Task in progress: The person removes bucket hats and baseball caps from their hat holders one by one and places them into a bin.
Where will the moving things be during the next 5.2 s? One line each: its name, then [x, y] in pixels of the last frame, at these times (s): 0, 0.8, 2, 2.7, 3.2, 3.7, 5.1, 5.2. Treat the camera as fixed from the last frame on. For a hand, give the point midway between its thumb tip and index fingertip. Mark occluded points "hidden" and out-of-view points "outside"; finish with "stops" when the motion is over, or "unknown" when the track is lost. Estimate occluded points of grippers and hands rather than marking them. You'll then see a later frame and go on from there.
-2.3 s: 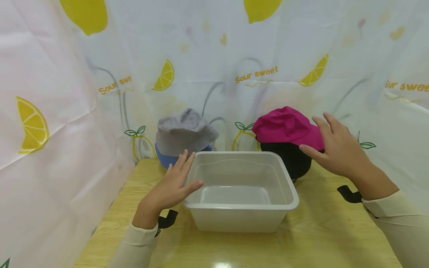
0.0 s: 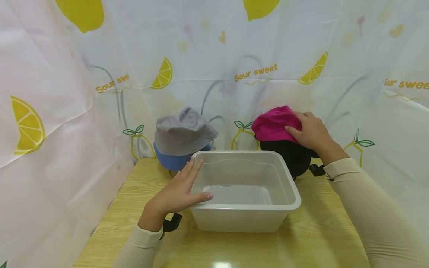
magenta baseball cap: [279, 125] [278, 124] [276, 118] [258, 128] [249, 143] [243, 161] [238, 187] [236, 189]
right hand: [286, 120] [288, 109] [285, 100] [266, 109] [252, 122] [237, 142] [241, 177] [242, 178]

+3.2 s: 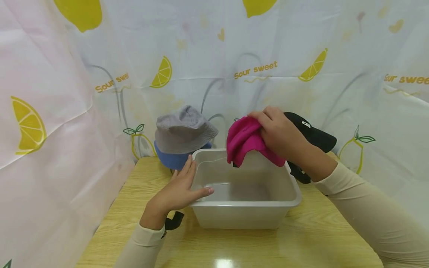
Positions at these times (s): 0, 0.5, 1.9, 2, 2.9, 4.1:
magenta baseball cap: [249, 140] [243, 158] [239, 185] [237, 186] [235, 191] [235, 194]
right hand: [252, 120] [238, 140] [242, 174] [242, 176] [233, 186] [223, 192]

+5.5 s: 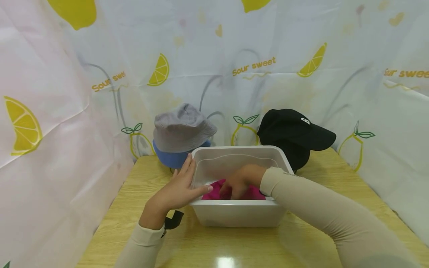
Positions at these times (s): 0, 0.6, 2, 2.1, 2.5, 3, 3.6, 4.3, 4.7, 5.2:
black baseball cap with white R logo: [293, 129] [293, 129] [293, 129] [293, 129] [293, 129] [293, 129] [293, 129] [293, 129] [293, 129] [281, 126]
right hand: [222, 201] [218, 194] [246, 131] [251, 128] [268, 122] [288, 118] [295, 120] [299, 120] stops

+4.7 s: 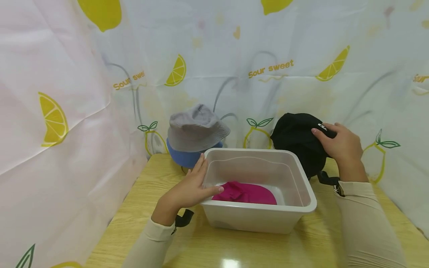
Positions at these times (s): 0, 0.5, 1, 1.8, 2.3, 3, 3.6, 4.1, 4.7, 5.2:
black baseball cap with white R logo: [300, 132] [299, 131] [299, 131] [306, 118] [308, 112] [311, 108] [301, 111] [285, 127] [270, 144] [260, 152]
right hand: [318, 126] [316, 126] [319, 126] [331, 115] [330, 110] [339, 107] [328, 111] [307, 121] [286, 132] [273, 139]

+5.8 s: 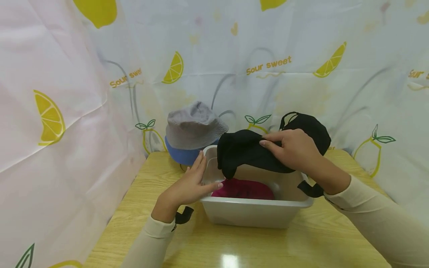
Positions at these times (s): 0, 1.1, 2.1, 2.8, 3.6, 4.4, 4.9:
black baseball cap with white R logo: [249, 151] [249, 167] [248, 178] [245, 184] [241, 187] [240, 189] [237, 188]
right hand: [259, 141] [252, 162] [247, 170] [246, 178] [247, 185] [231, 182] [230, 188]

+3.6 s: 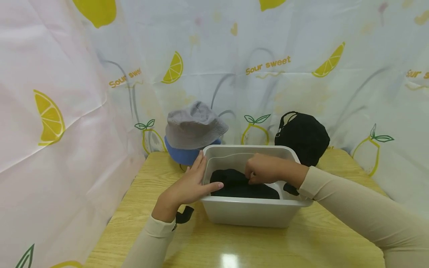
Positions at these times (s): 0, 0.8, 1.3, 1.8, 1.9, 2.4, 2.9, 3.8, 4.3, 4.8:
right hand: [247, 184] [230, 181] [230, 188] [228, 190] [228, 191] [228, 194] [228, 194] [228, 195] [229, 193] [224, 177]

